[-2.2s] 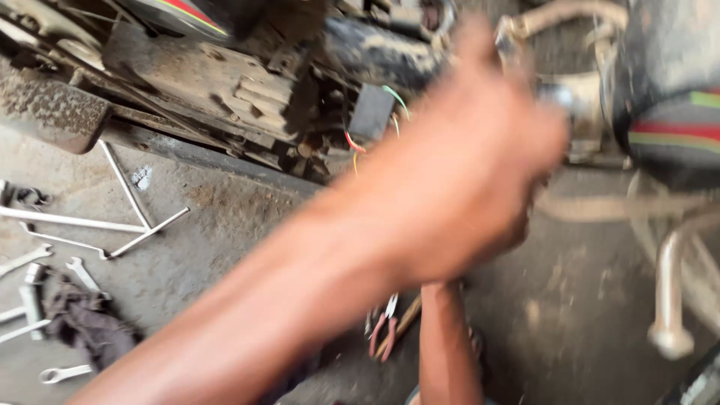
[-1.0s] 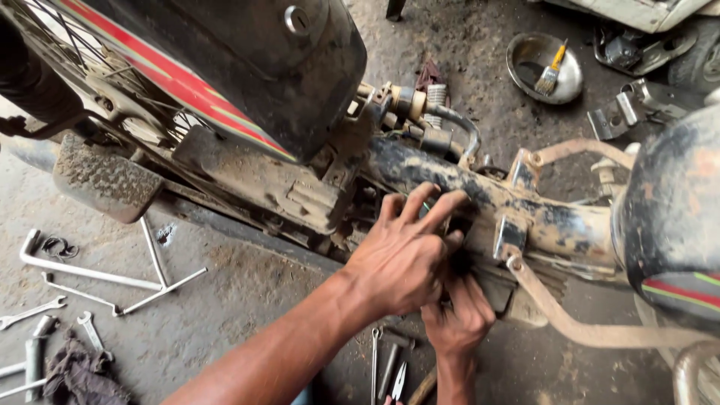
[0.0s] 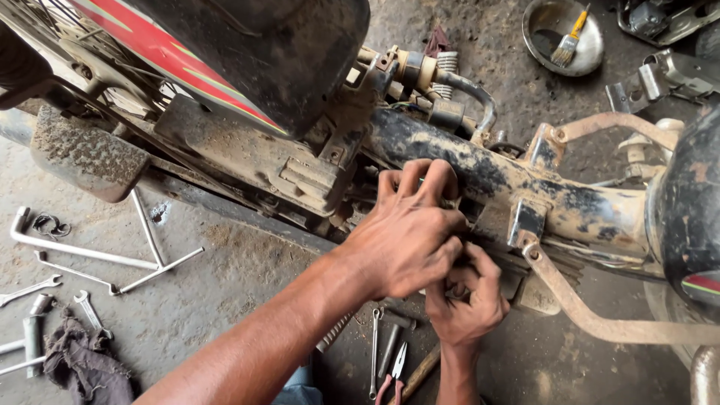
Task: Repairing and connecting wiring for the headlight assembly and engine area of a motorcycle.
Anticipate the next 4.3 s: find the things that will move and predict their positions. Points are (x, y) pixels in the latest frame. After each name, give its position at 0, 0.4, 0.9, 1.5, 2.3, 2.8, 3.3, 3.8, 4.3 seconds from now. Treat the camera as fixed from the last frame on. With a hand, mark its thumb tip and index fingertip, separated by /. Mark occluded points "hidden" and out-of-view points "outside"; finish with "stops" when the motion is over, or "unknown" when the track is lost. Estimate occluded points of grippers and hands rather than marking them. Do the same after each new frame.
coloured wire bundle with connector and black module: (455, 216) (465, 227) (478, 241) (476, 228) (476, 238) (466, 241) (460, 237) stops
left hand: (451, 251)/(440, 238) (459, 245)/(455, 226) (438, 276)/(450, 230) (447, 236)/(449, 207) (446, 238)/(446, 215) (436, 238)/(435, 211) (449, 199)/(447, 193) (445, 190)/(437, 189) (433, 197)/(440, 193)
right hand: (432, 260)/(468, 245) (442, 257)/(470, 255) (471, 240)/(468, 242) (479, 240)/(465, 235) (465, 239)/(460, 238) stops

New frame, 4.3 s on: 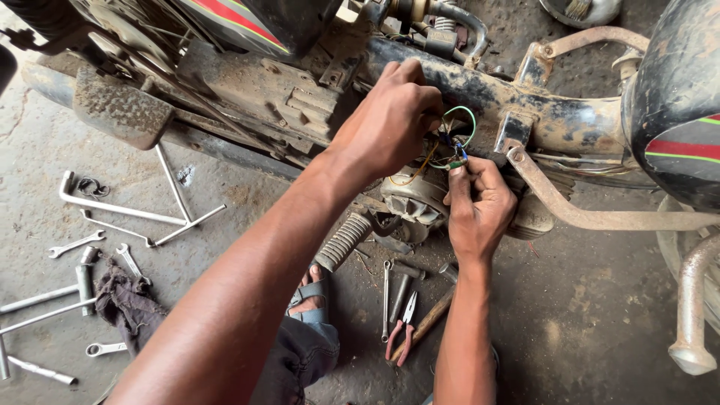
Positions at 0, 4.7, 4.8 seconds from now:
coloured wire bundle with connector and black module: (451, 141) (464, 150) (463, 140)
left hand: (429, 120)/(437, 117) (445, 130)/(433, 128) (457, 117)/(437, 116)
right hand: (457, 166)/(454, 165) (416, 339)/(414, 334) (415, 314)/(414, 308)

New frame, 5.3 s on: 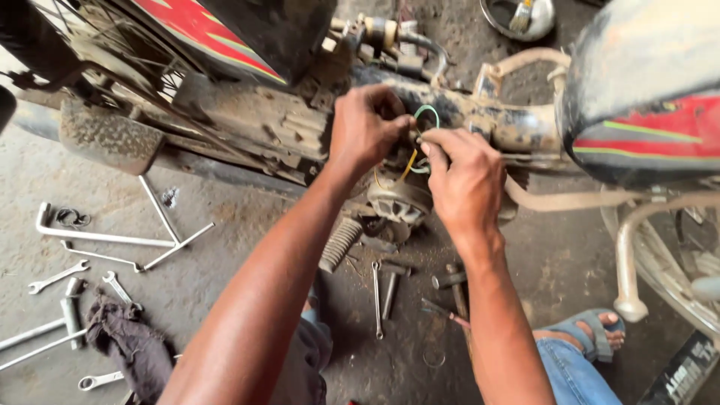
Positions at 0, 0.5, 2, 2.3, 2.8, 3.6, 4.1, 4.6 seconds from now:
coloured wire bundle with connector and black module: (420, 137) (404, 142) (399, 152) (400, 149) (398, 146) stops
left hand: (413, 120)/(398, 118) (399, 127)/(387, 121) (396, 132)/(383, 128) (394, 132)/(390, 123) (395, 131)/(390, 121) (390, 131)/(384, 121) stops
right hand: (427, 142)/(428, 133) (412, 149)/(408, 138) (400, 143)/(402, 116) (403, 142)/(406, 113) (402, 142)/(401, 120) (397, 143)/(394, 128) (401, 150)/(399, 141) (403, 148)/(397, 139)

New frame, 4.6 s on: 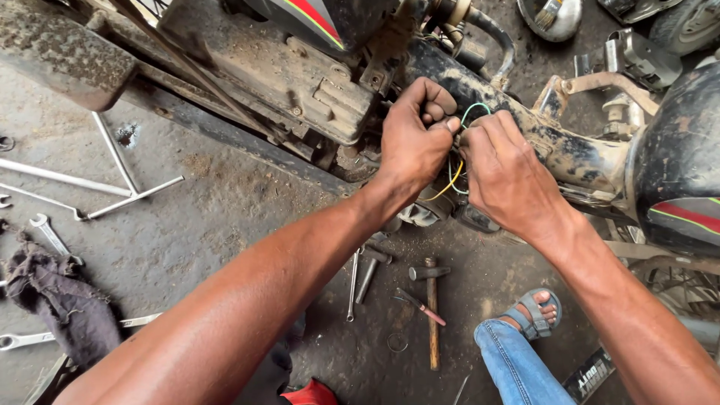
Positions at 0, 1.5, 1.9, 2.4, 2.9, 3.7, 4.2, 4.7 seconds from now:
coloured wire bundle with connector and black module: (459, 144) (451, 157) (469, 147) (490, 157) (485, 145) stops
left hand: (455, 123)/(447, 113) (449, 125)/(441, 113) (437, 129)/(441, 110) (440, 157)/(446, 148) (440, 164)/(444, 140) (464, 142)/(465, 131) (462, 153)/(461, 138) (455, 151)/(453, 135)
right hand: (471, 154)/(468, 142) (463, 163)/(461, 151) (555, 276)/(563, 245) outside/(542, 364) outside/(582, 383) outside/(577, 382) outside/(615, 390) outside/(598, 390)

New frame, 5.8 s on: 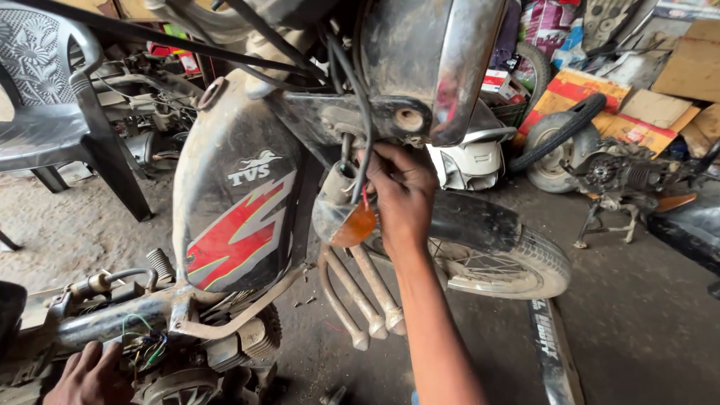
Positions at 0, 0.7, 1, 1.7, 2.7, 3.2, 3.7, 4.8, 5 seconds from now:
grey sleeved cable with red wire end: (367, 129) (367, 129) (367, 129) (367, 129) (367, 129) (367, 129) (327, 127) (335, 116) (336, 121)
left hand: (122, 384)/(118, 341) (126, 390)/(121, 347) (118, 389)/(118, 354) (118, 381)/(119, 347) (112, 371)/(111, 326) (114, 365)/(112, 325) (110, 374)/(100, 329) (107, 377)/(101, 329) (110, 386)/(105, 334)
right hand: (364, 158)/(363, 149) (358, 155)/(360, 141) (358, 156)/(361, 142) (359, 156)/(361, 143) (397, 177)/(397, 172) (405, 179)/(402, 172) (296, 254)/(311, 175) (342, 189)/(350, 165) (362, 187)/(383, 162)

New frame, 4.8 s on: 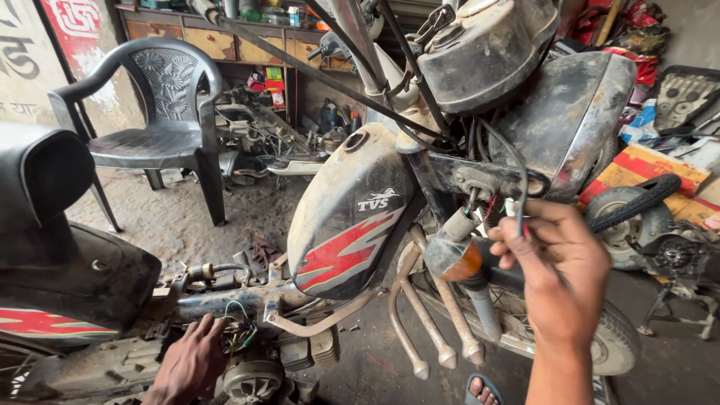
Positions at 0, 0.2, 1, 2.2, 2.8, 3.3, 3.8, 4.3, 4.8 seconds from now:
grey sleeved cable with red wire end: (521, 174) (528, 178) (527, 173) (489, 185) (485, 183) (464, 179) (464, 175) (468, 177) (473, 178)
right hand: (505, 226)/(511, 210) (530, 226)/(547, 211) (567, 205)/(549, 209) (512, 246)/(497, 253) (509, 225)/(480, 225) (462, 223)/(448, 224) (449, 230)/(431, 223) (460, 238)/(437, 223) (473, 247)/(450, 225)

